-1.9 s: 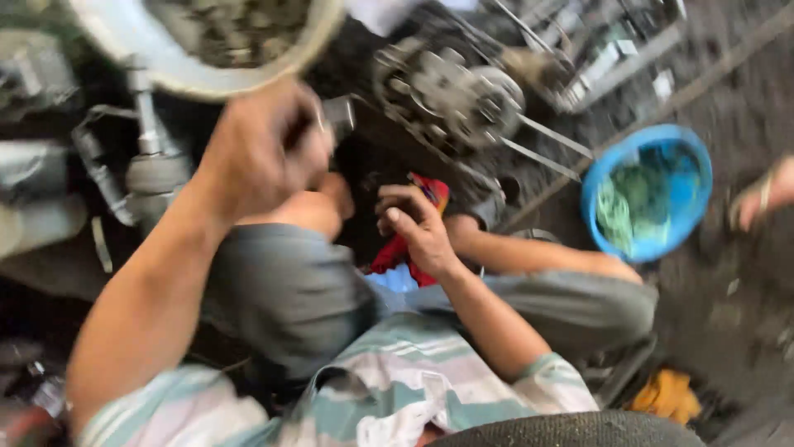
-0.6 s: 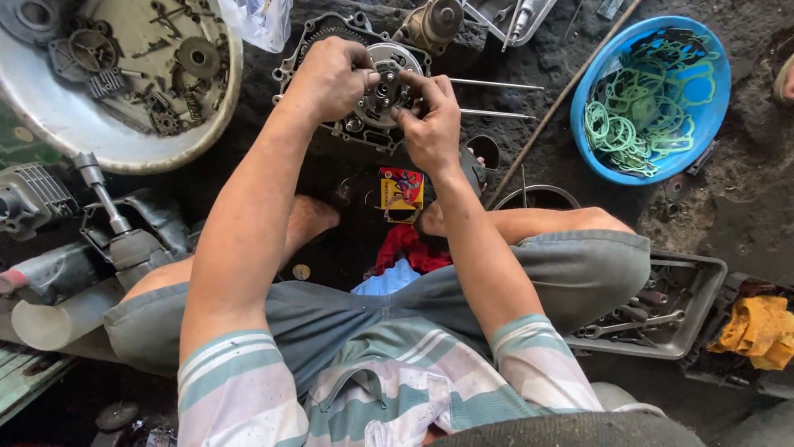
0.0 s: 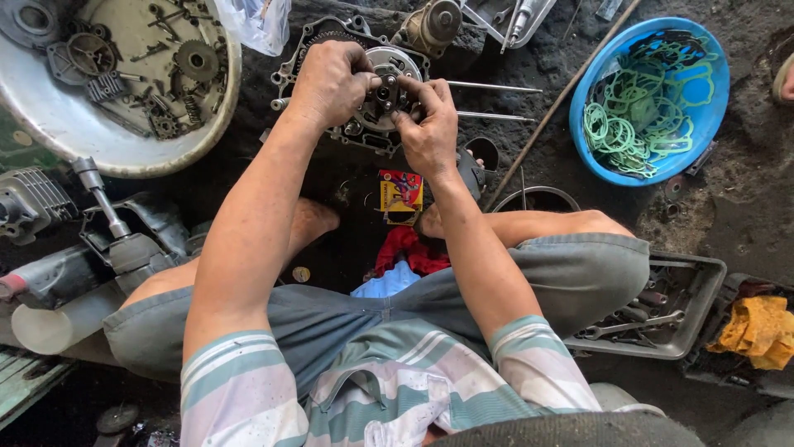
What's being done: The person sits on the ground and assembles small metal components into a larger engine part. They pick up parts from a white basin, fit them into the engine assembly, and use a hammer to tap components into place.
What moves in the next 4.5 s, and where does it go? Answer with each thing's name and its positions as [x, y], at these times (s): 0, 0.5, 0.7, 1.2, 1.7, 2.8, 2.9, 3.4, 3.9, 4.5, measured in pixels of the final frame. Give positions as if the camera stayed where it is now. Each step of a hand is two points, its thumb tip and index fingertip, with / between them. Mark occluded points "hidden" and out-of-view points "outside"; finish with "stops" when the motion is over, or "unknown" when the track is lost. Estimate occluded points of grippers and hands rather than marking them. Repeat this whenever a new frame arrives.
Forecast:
left hand: [381, 78]/[372, 80] [402, 113]/[367, 72] [395, 109]/[370, 75] [394, 109]/[372, 77] [401, 119]/[355, 65] [385, 112]/[365, 82] [389, 111]/[368, 81] [395, 110]/[370, 80] [392, 112]/[373, 82] [389, 113]/[369, 71]
right hand: [397, 115]/[398, 78] [405, 86]/[398, 73] [403, 95]/[394, 78] [403, 93]/[393, 78] [406, 94]/[402, 80] [395, 109]/[399, 83] [395, 108]/[398, 82] [400, 107]/[398, 83] [400, 106]/[398, 83] [401, 96]/[401, 83]

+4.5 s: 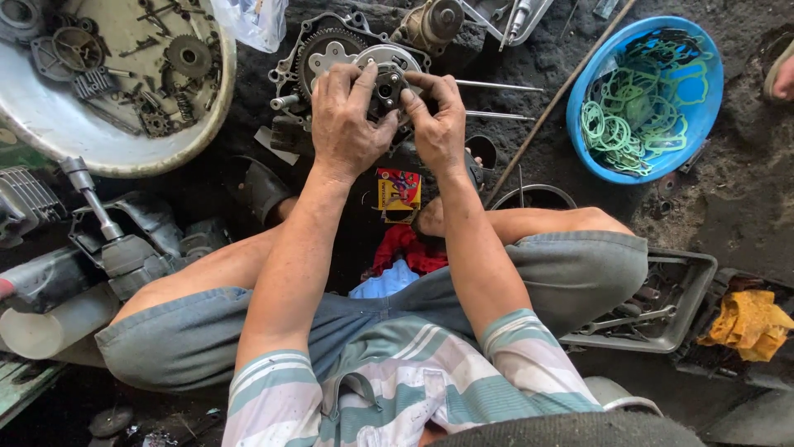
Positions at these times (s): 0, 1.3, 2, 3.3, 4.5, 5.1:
flat dark metal strip: hidden hidden hidden hidden [321, 142] [364, 108]
left hand: [393, 109]/[373, 66] [392, 112]/[374, 64] [22, 96]/[19, 107] [170, 103]/[161, 84] [332, 148]/[322, 135] [356, 128]/[351, 114]
right hand: [406, 91]/[405, 78] [402, 86]/[398, 71] [321, 308]/[305, 280] [311, 224]/[315, 225] [417, 106]/[389, 55] [404, 106]/[377, 57]

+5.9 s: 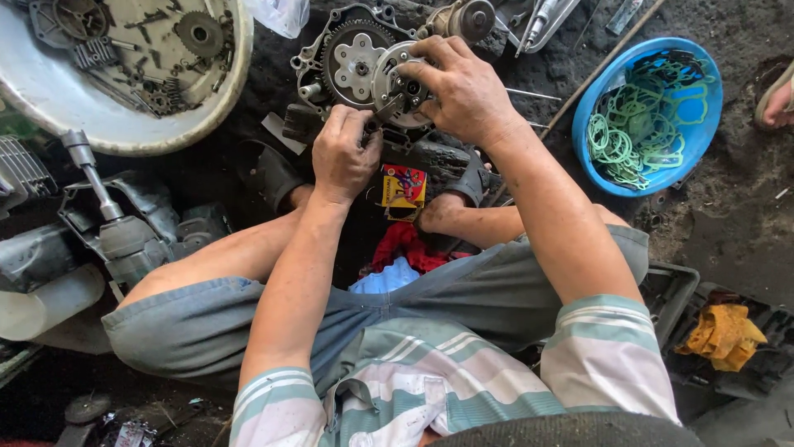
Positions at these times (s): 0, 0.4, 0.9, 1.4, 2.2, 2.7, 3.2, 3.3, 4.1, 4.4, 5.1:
left hand: [373, 127]/[370, 113] [373, 129]/[372, 113] [377, 124]/[377, 107] [378, 121]/[377, 105] [380, 122]/[374, 104] [388, 130]/[370, 106] [384, 125]/[372, 110] [383, 123]/[372, 111] [402, 118]/[378, 97] [371, 118]/[371, 101] [387, 124]/[373, 112]

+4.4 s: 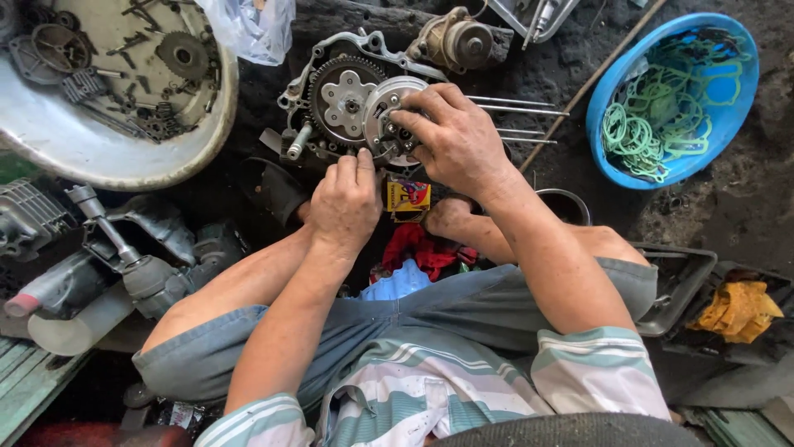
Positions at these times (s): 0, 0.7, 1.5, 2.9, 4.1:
left hand: [363, 167]/[361, 149] [379, 171]/[365, 154] [369, 165]/[366, 153] [368, 169]/[363, 157] [375, 182]/[352, 153]

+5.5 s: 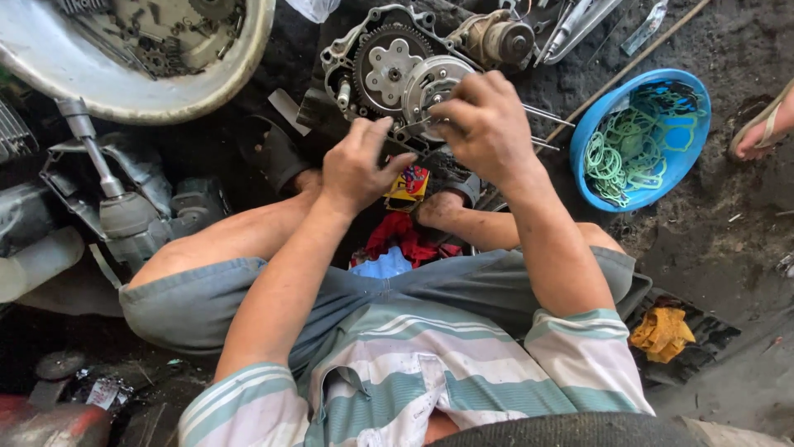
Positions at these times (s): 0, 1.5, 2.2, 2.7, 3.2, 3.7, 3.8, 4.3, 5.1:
steel ratchet wrench: hidden hidden hidden hidden outside outside [699, 9] [299, 228] [390, 207]
left hand: [414, 158]/[389, 119] [321, 208]/[293, 163] [288, 185]/[272, 137] [274, 175]/[259, 132] [357, 184]/[336, 179] [318, 191]/[303, 138] [310, 197]/[297, 145] [314, 226]/[321, 226] [433, 188]/[400, 200]
right hand: [432, 125]/[436, 108] [622, 286]/[632, 264] [604, 262]/[620, 234] [581, 39]/[586, 55] outside unknown

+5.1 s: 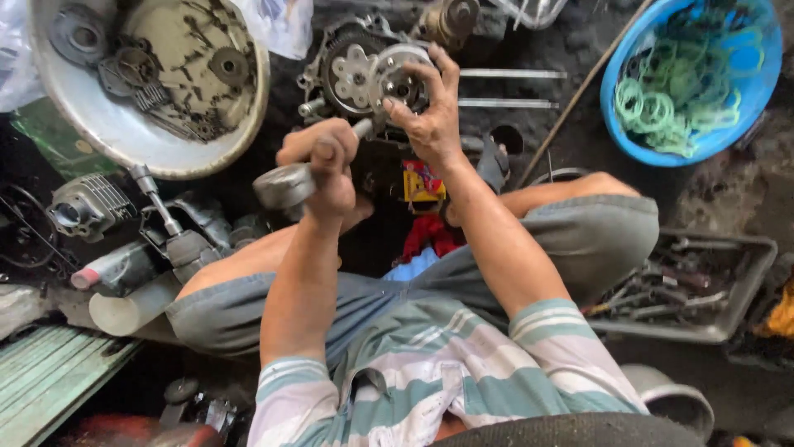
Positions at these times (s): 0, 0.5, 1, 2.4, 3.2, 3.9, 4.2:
steel ratchet wrench: [310, 168] [352, 131] [366, 143] [343, 154] [363, 129] [362, 135] [358, 135]
left hand: [328, 137]/[334, 166] [378, 135]/[354, 107] [375, 135]/[369, 116] [367, 141]/[341, 121] [375, 126]/[363, 132] [376, 123]/[368, 121] [388, 143]/[354, 116]
right hand: [386, 102]/[400, 69] [438, 80]/[432, 56] [421, 67]/[397, 53] [388, 76]/[405, 54] [390, 79]/[425, 27] [392, 80]/[430, 25] [392, 79]/[423, 30]

